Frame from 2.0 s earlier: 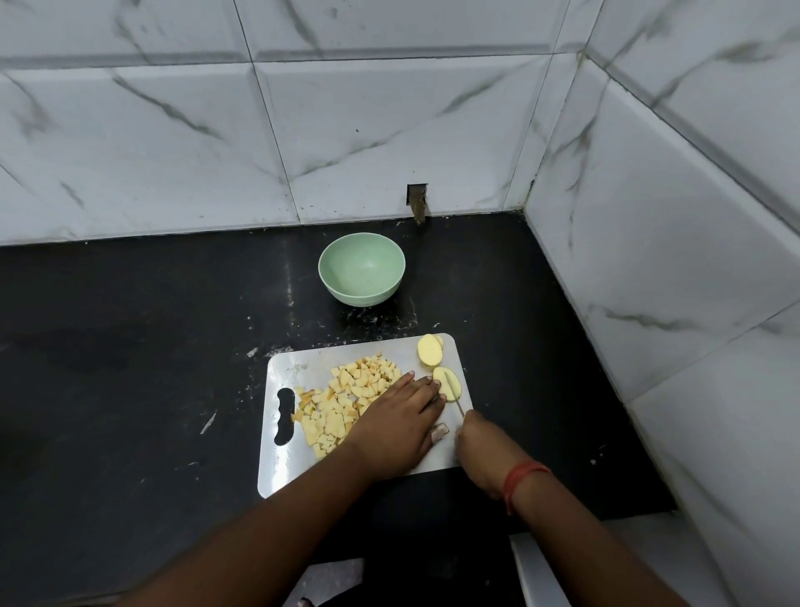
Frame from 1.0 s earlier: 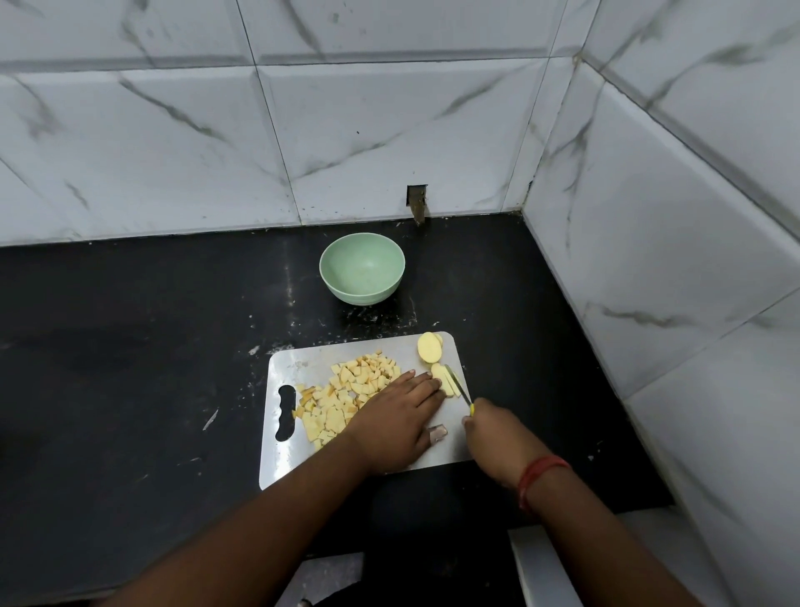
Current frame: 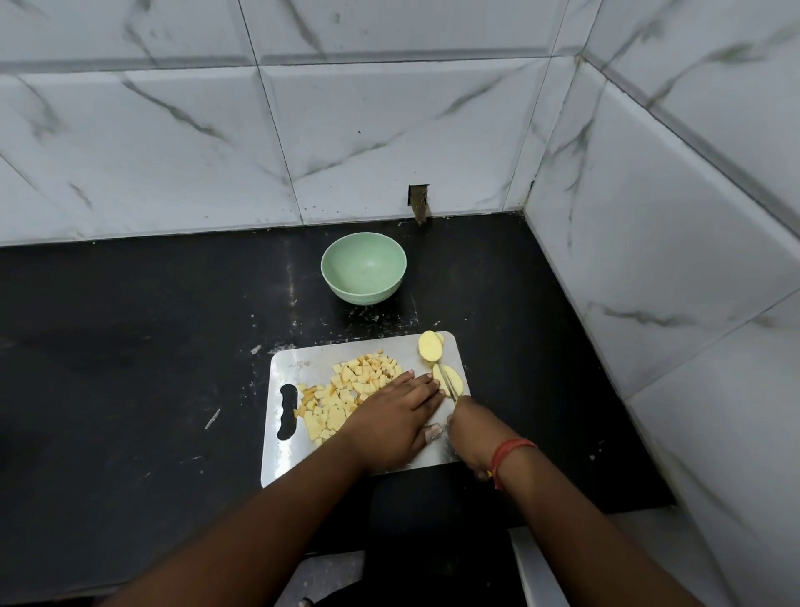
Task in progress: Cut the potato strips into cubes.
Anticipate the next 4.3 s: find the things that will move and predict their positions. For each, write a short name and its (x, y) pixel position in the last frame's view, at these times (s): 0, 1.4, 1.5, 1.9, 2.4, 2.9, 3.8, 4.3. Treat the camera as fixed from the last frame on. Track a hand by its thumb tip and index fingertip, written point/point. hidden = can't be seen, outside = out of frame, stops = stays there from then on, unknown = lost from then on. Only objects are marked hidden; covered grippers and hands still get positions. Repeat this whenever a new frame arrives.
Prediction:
yellow-handled knife: (454, 394) (450, 363) (449, 363) (466, 363) (465, 362) (463, 362) (481, 374) (469, 400)
left hand: (439, 424)/(442, 387) (457, 426)/(444, 389) (458, 432)/(447, 394) (449, 422)/(439, 383) stops
right hand: (455, 420)/(460, 412) (458, 382)/(444, 371) (461, 382)/(442, 369) (477, 381)/(465, 373) (477, 383)/(463, 373) (475, 385)/(463, 374) (478, 392)/(475, 390) (471, 428)/(481, 416)

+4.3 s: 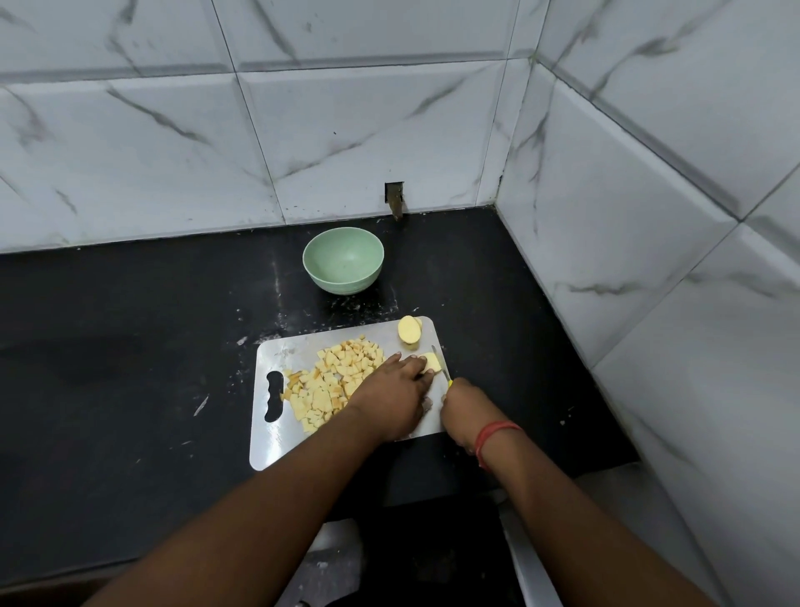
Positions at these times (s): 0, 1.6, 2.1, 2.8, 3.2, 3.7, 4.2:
yellow-handled knife: (448, 377) (439, 379) (451, 412) (441, 379) (433, 379) (441, 399) (451, 396)
right hand: (450, 402)/(459, 392) (435, 420)/(439, 417) (430, 440)/(442, 447) (447, 406)/(450, 399) (424, 414)/(429, 415) (452, 425)/(452, 418) (452, 418)/(455, 415)

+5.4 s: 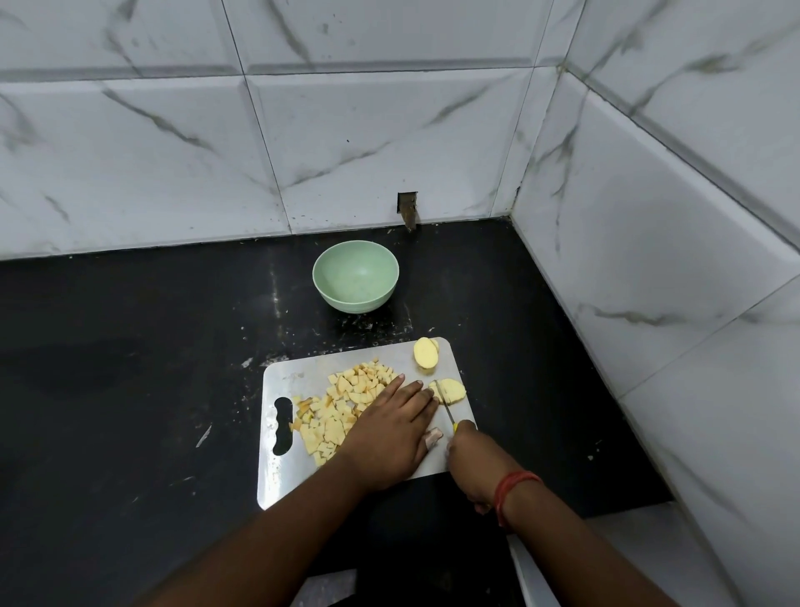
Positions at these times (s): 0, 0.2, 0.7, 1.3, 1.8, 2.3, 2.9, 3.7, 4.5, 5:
yellow-handled knife: (451, 418) (452, 423) (464, 450) (502, 424) (498, 415) (497, 402) (481, 404) (457, 361) (471, 341) (463, 354)
potato slices cut into strips: (448, 390) (446, 391) (445, 392) (459, 392) (435, 411) (411, 430) (411, 430) hidden hidden hidden
stack of oval potato slices: (425, 353) (425, 353) (425, 353) (425, 353) (425, 353) (425, 348) (421, 353) (425, 358) (444, 363) (455, 402)
left hand: (437, 429)/(433, 397) (436, 429)/(431, 397) (436, 431)/(430, 400) (463, 430)/(457, 399) (448, 409)/(435, 397) (430, 379)/(432, 353) (412, 368)/(425, 350) (428, 377)/(426, 350) (445, 372)/(442, 347) (448, 428)/(447, 409)
right hand: (455, 448)/(455, 438) (457, 454)/(458, 442) (466, 481)/(470, 473) (494, 444)/(504, 459) (491, 435)/(497, 448) (489, 420)/(496, 435) (474, 422)/(476, 435) (446, 385)/(438, 377) (455, 357)/(449, 346) (464, 378)/(452, 374)

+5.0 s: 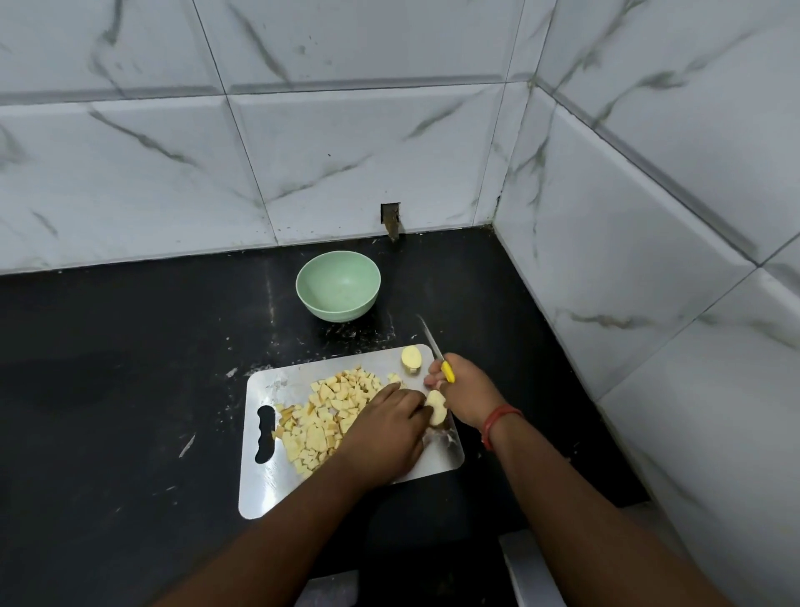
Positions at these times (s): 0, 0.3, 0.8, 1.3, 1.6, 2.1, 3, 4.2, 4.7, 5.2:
yellow-handled knife: (442, 359) (445, 365) (456, 401) (448, 411) (467, 453) (445, 404) (451, 415) (470, 411) (464, 382) (446, 376)
left hand: (428, 432)/(427, 414) (434, 441)/(428, 413) (433, 439)/(432, 405) (433, 432)/(433, 403) (433, 435)/(435, 399) (429, 433)/(430, 406) (429, 438)/(426, 404) (427, 436)/(432, 401) (423, 422)/(422, 392) (413, 398)/(415, 383)
right hand: (444, 383)/(431, 379) (449, 389)/(434, 381) (458, 411)/(463, 411) (457, 446)/(461, 428) (482, 485)/(477, 476) (457, 438)/(459, 420) (463, 446)/(462, 437) (473, 425)/(477, 426) (466, 392)/(463, 400) (456, 395)/(442, 392)

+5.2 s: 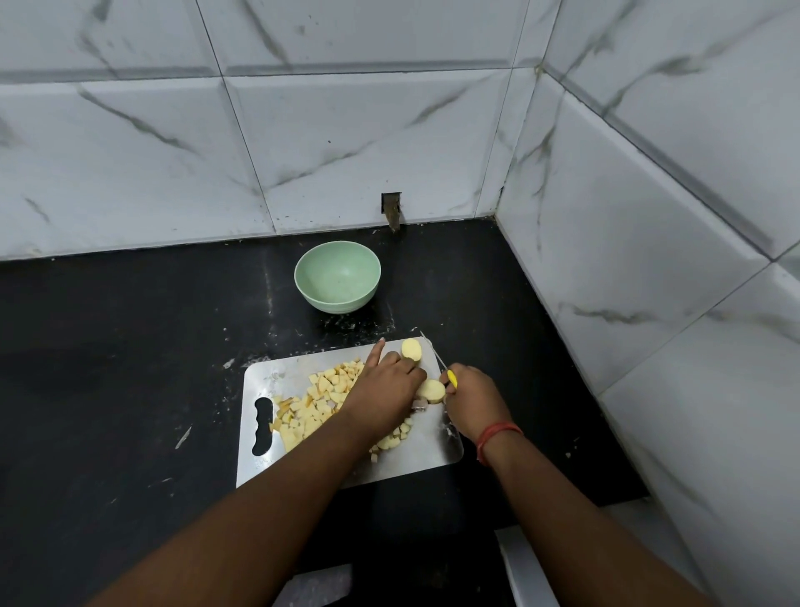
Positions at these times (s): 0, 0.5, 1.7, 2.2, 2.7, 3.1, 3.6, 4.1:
yellow-handled knife: (448, 369) (458, 369) (443, 396) (456, 431) (436, 398) (445, 424) (438, 402) (433, 404)
left hand: (413, 391)/(415, 376) (421, 393)/(424, 367) (427, 394)/(421, 372) (428, 395)/(420, 374) (426, 394)/(416, 375) (421, 393)/(413, 378) (410, 394)/(412, 382) (412, 418)/(419, 397)
right hand: (457, 389)/(443, 386) (458, 384)/(454, 381) (454, 430)/(458, 406) (469, 474)/(464, 456) (443, 429)/(451, 404) (458, 460)/(457, 436) (450, 435)/(454, 410) (440, 435)/(441, 416)

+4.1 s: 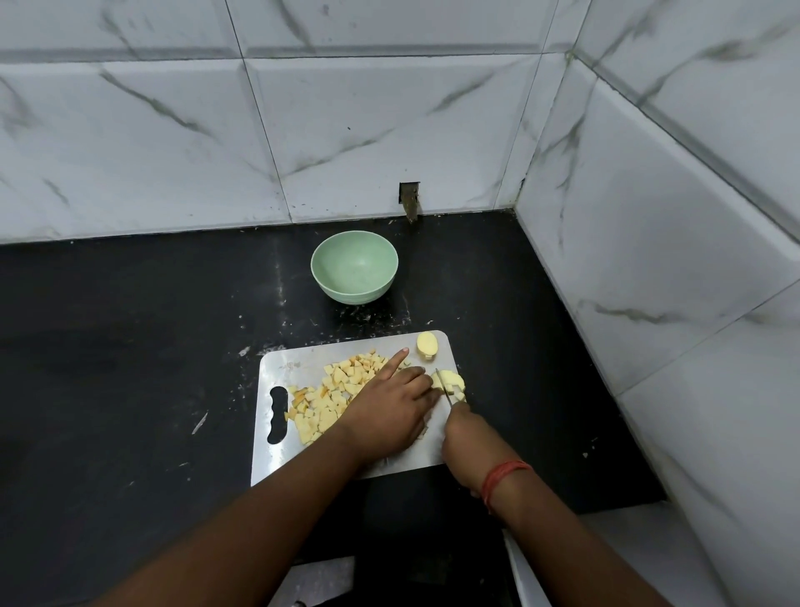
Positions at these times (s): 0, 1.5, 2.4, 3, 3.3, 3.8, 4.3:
yellow-handled knife: (449, 399) (446, 403) (447, 426) (504, 418) (501, 398) (482, 383) (462, 360)
stack of oval potato slices: (449, 383) (449, 383) (448, 384) (436, 406) (430, 417) (419, 436) (419, 436)
small stack of round potato slices: (426, 344) (426, 344) (426, 344) (426, 344) (426, 344) (411, 328) (400, 330)
left hand: (427, 412)/(434, 391) (427, 418)/(429, 387) (438, 421)/(428, 384) (477, 420)/(471, 379) (449, 405)/(442, 387) (425, 346)/(420, 334) (393, 337)/(395, 337)
right hand: (456, 430)/(456, 411) (455, 434)/(456, 412) (452, 463)/(454, 444) (505, 434)/(498, 444) (503, 412)/(496, 423) (485, 401)/(483, 406) (475, 389)/(469, 381)

